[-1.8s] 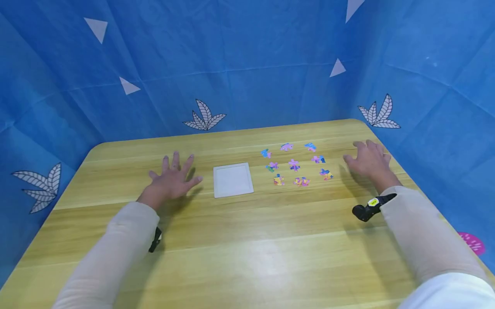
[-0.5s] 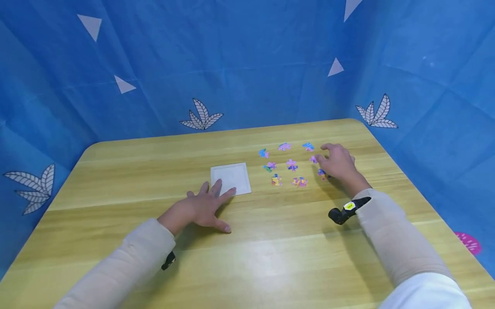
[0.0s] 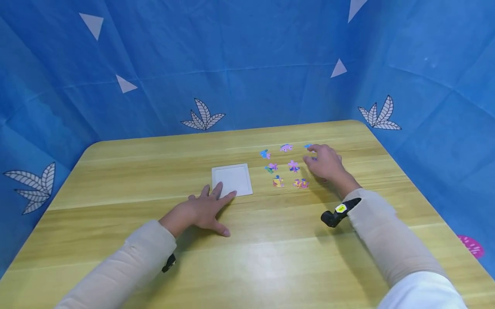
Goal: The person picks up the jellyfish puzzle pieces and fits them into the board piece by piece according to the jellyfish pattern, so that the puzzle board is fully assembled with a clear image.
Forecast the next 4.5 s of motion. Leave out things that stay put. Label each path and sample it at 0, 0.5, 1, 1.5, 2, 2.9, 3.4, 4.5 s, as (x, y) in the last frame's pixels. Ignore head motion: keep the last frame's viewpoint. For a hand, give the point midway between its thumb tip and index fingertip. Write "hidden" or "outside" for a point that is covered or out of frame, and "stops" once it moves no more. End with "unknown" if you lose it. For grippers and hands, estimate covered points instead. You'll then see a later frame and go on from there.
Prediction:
blue corner puzzle piece with pink tab: (265, 154) (265, 154) (265, 154) (265, 154) (264, 154) (260, 152) (243, 162) (222, 172)
right hand: (306, 152) (286, 153) (275, 153) (268, 152) (265, 152) (260, 151) (244, 158) (223, 168)

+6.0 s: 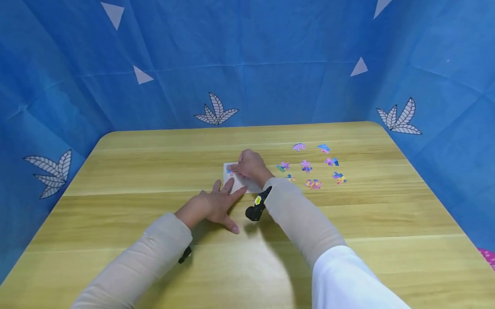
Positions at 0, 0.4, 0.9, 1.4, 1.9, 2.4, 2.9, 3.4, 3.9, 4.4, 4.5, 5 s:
pink jellyfish head puzzle piece: (299, 147) (299, 147) (299, 146) (299, 146) (299, 146) (298, 146) (298, 146) (298, 147) (298, 148) (282, 149) (275, 151) (247, 167)
right hand: (236, 169) (246, 160) (284, 149) (301, 145) (299, 146) (299, 146) (298, 146) (298, 147) (299, 148) (281, 148) (276, 149) (253, 162)

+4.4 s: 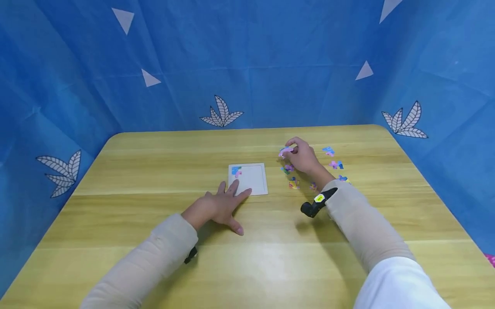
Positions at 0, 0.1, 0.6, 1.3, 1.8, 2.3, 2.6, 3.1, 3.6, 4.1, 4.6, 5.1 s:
pink jellyfish head puzzle piece: (286, 151) (279, 153) (252, 169) (245, 171) stops
right hand: (286, 150) (280, 151) (258, 164) (250, 167) (251, 168) (250, 168) (250, 168) (275, 156) (312, 149) (331, 150) (330, 151) (333, 144)

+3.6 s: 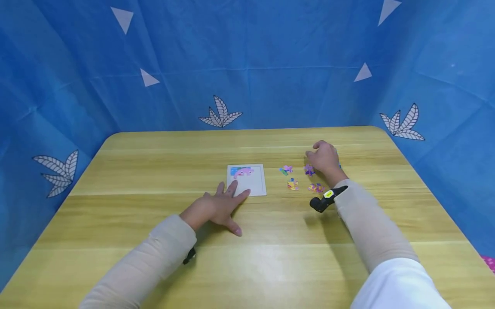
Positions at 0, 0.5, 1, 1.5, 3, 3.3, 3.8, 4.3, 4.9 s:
blue and pink corner puzzle piece: (328, 152) (327, 152) (327, 151) (329, 148) (267, 167) (261, 169) (257, 171) stops
right hand: (311, 150) (330, 151) (329, 153) (332, 145) (270, 163) (264, 165) (260, 166) stops

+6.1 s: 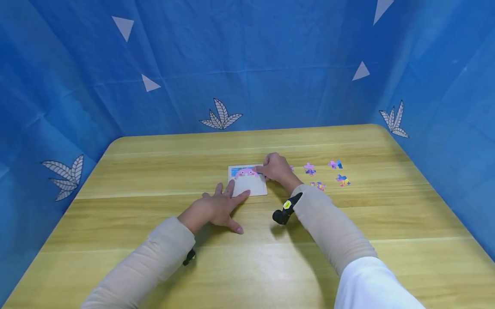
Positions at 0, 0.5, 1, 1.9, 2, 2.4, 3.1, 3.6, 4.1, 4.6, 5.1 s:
green and pink puzzle piece: (288, 170) (288, 170) (288, 170) (285, 170) (285, 169) (283, 163) (257, 170) (242, 178) (238, 179) stops
right hand: (261, 169) (261, 170) (283, 161) (287, 170) (287, 170) (284, 165) (260, 167) (245, 174) (241, 176) stops

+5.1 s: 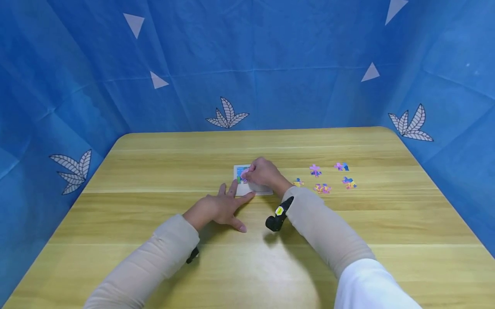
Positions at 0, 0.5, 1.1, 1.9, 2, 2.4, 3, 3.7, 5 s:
pink and purple puzzle piece: (315, 171) (315, 171) (315, 171) (315, 171) (315, 171) (315, 170) (314, 169) (314, 167) (283, 167)
right hand: (249, 177) (249, 177) (249, 175) (248, 169) (252, 166) (280, 163) (312, 168) (313, 168) (284, 165)

